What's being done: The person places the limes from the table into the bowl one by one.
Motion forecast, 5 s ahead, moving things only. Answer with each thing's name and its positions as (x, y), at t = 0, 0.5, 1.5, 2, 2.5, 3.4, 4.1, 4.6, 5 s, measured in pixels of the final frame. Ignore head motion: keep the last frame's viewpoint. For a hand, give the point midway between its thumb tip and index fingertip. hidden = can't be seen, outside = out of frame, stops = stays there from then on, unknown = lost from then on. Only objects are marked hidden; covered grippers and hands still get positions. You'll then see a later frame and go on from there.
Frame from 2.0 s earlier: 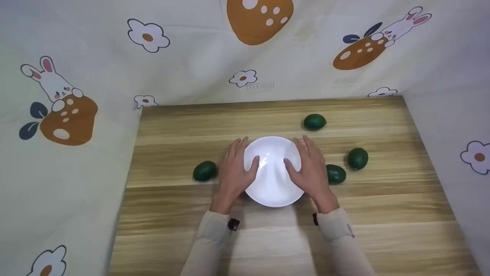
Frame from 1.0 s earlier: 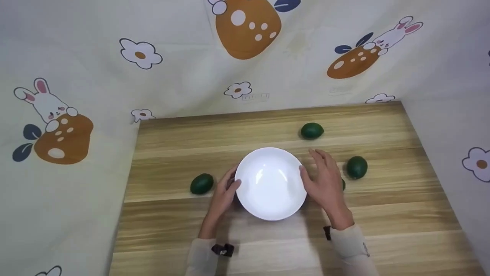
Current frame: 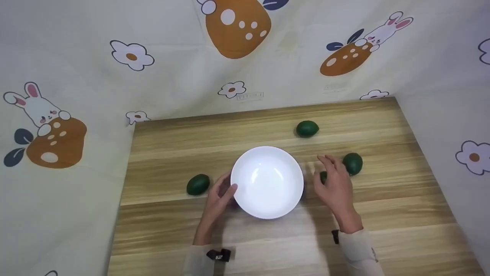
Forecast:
green lime: (326, 178) (326, 178) (324, 181) (325, 181) (325, 183) (325, 184) (323, 187) (321, 191) (319, 191)
right hand: (315, 167) (314, 173) (319, 181) stops

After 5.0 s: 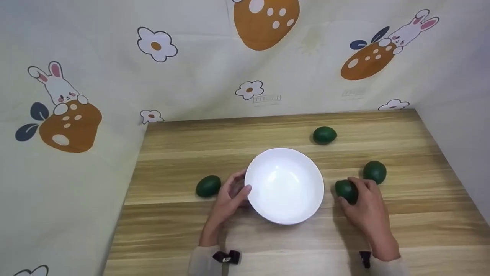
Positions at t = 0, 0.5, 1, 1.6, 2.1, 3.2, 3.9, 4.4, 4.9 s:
green lime: (346, 190) (348, 189) (347, 184) (343, 179) (343, 177) (339, 173) (336, 171) (333, 170) (329, 168)
right hand: (343, 191) (343, 190) (344, 185) (340, 180) (340, 178) (339, 172) (334, 170) (330, 168) (327, 167)

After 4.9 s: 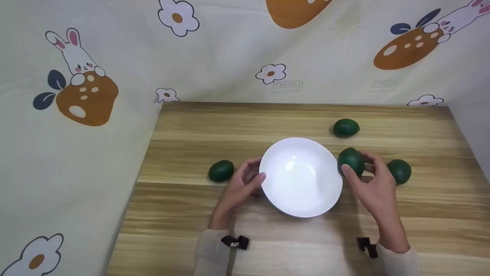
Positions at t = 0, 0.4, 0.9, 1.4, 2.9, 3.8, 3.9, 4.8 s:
green lime: (351, 163) (346, 160) (340, 160) (335, 159) (310, 159) (309, 160) (309, 161) (300, 166)
right hand: (348, 161) (344, 159) (337, 159) (331, 158) (305, 159) stops

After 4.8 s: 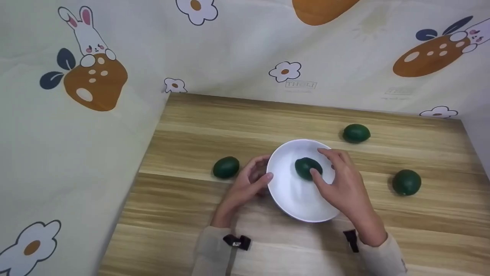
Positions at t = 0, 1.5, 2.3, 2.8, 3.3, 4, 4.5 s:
right hand: (312, 164) (323, 164) (334, 164) (342, 165) (346, 164) (350, 162) (354, 161)

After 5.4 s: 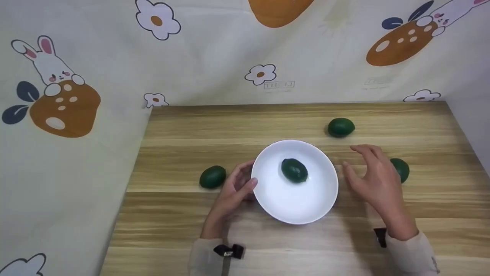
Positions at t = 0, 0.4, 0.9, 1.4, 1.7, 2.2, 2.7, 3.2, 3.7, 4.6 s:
right hand: (346, 158) (349, 159) (351, 159) (354, 158) (357, 159) (369, 157) (377, 159) (388, 165) (385, 167) (386, 172)

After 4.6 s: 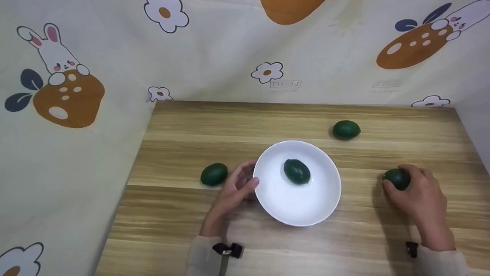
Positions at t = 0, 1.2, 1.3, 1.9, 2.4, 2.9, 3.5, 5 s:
green lime: (398, 179) (396, 178) (396, 178) (398, 181) (399, 180) (395, 180) (388, 176) (375, 178)
right hand: (390, 177) (389, 174) (390, 173) (388, 175) (387, 173) (385, 173) (381, 170) (371, 169)

